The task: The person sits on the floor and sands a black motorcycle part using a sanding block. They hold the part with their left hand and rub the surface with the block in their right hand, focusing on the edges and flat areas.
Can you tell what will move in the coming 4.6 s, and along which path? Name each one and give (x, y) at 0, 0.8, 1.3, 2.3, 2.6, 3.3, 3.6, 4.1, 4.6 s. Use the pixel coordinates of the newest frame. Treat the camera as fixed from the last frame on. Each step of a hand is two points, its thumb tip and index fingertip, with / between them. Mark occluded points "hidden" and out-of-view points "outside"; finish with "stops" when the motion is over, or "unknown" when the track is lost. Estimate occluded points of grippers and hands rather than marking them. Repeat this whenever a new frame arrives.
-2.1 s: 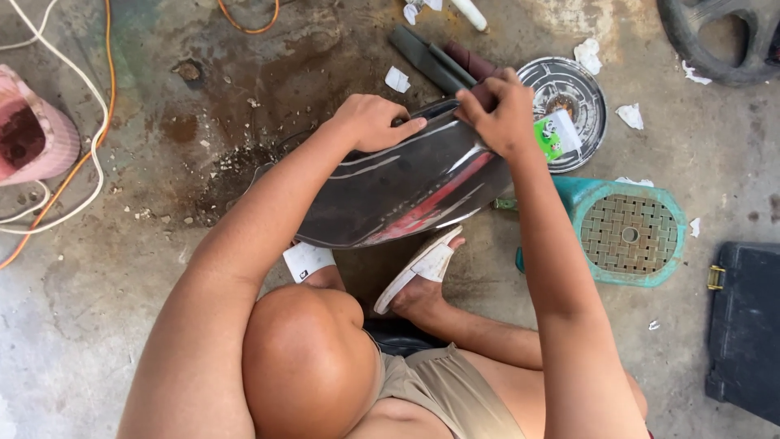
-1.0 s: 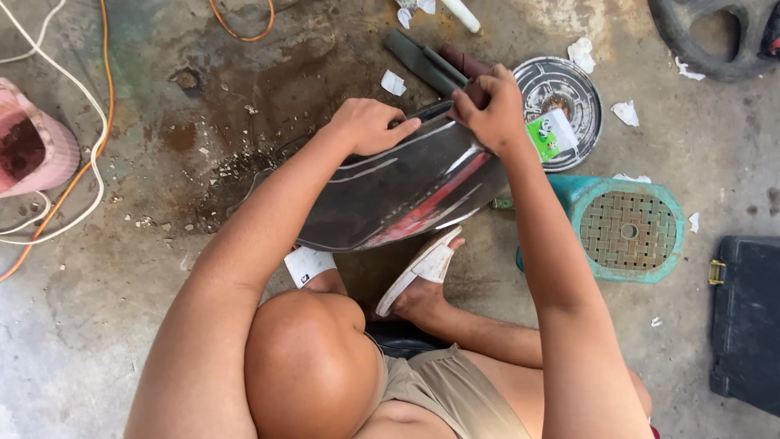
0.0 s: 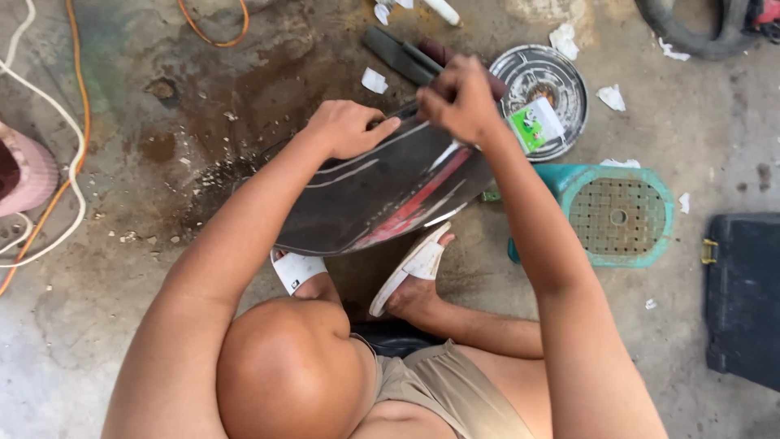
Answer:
maroon sandpaper sanding block: (441, 98) (422, 111) (428, 103) (455, 88) (452, 96) (455, 96) (463, 91) (450, 105) (438, 108)
right hand: (423, 97)/(439, 110) (407, 114)/(430, 121) (411, 110)/(432, 113) (442, 86)/(457, 97) (435, 97)/(450, 106) (437, 95)/(453, 106) (454, 82)/(463, 93) (437, 95)/(452, 105) (429, 99)/(451, 110)

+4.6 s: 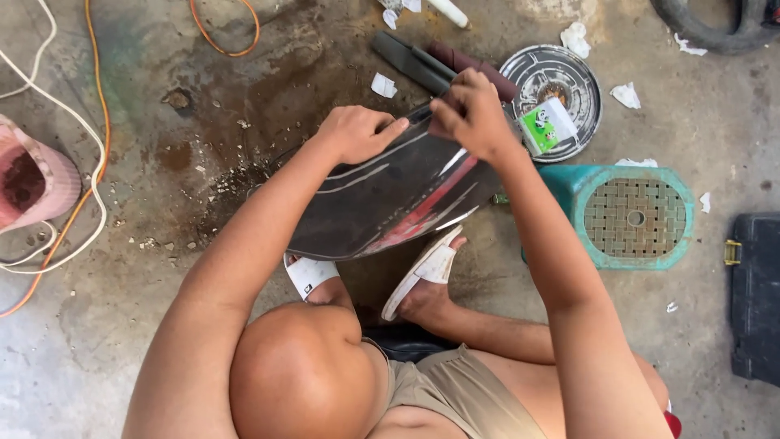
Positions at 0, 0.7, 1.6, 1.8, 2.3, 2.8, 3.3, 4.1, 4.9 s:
maroon sandpaper sanding block: (446, 115) (468, 82) (453, 120) (458, 116) (453, 93) (462, 96) (512, 147) (479, 137) (468, 133)
right hand: (437, 106)/(459, 116) (456, 75)/(467, 86) (437, 121)/(458, 119) (435, 122)/(448, 122) (429, 107)/(447, 107) (435, 103)/(456, 108) (528, 124)/(528, 146) (467, 165)/(478, 138) (470, 152)/(467, 125)

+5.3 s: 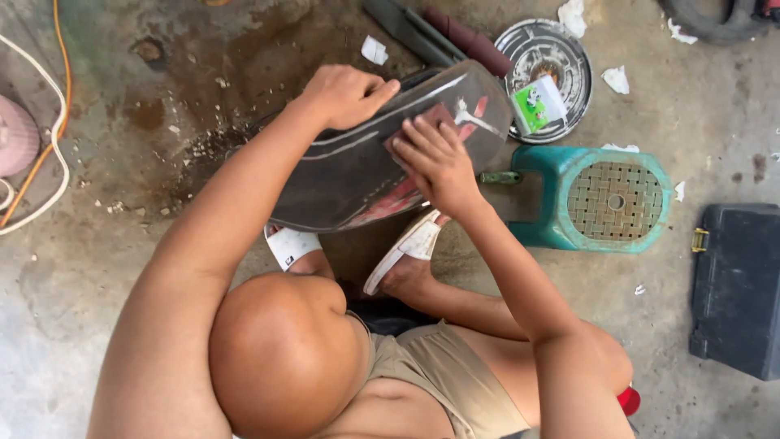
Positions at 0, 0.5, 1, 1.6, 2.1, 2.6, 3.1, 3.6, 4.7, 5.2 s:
maroon sandpaper sanding block: (424, 128) (453, 100) (455, 84) (439, 90) (448, 78) (460, 78) (455, 98) (455, 104) (467, 110) (471, 96)
right hand: (405, 163)/(397, 140) (445, 125)/(442, 91) (453, 105)/(443, 76) (412, 118)/(404, 99) (442, 96)/(436, 76) (458, 94)/(459, 70) (404, 151)/(420, 95) (392, 169)/(419, 97) (372, 142)/(438, 86) (393, 111)/(455, 75)

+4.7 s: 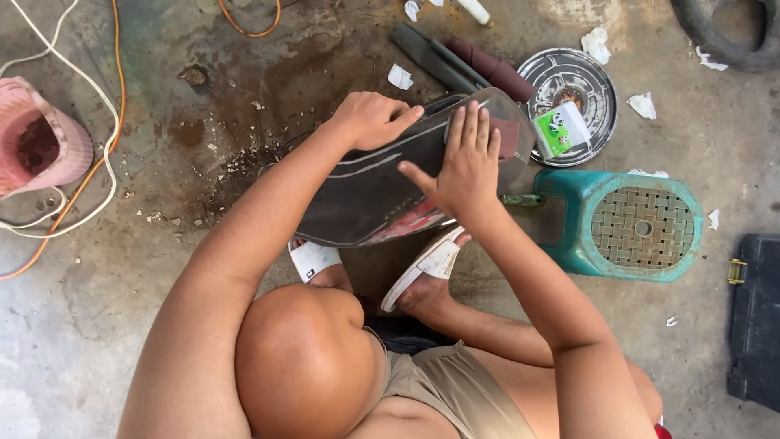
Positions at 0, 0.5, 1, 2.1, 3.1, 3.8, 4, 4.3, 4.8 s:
maroon sandpaper sanding block: (490, 134) (493, 121) (500, 119) (503, 115) (500, 119) (480, 128) (497, 116) (497, 111) (488, 123)
left hand: (416, 106)/(394, 131) (418, 105)/(406, 117) (416, 109)/(403, 125) (416, 104)/(392, 128) (415, 104)/(389, 130) (413, 106)/(387, 133) (415, 105)/(388, 133) (413, 105)/(387, 132) (413, 104)/(393, 129)
right hand: (397, 165)/(461, 112) (417, 135)/(477, 100) (443, 121)/(486, 93) (449, 117)/(492, 90) (439, 129)/(479, 90) (404, 167)/(437, 114) (448, 117)/(479, 86) (446, 114)/(479, 84) (428, 150)/(453, 105)

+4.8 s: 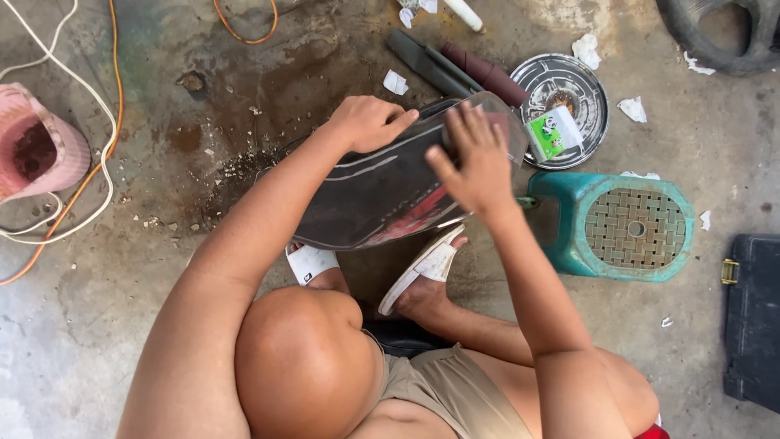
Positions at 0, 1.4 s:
right hand: (425, 154)/(450, 109) (463, 121)/(483, 92)

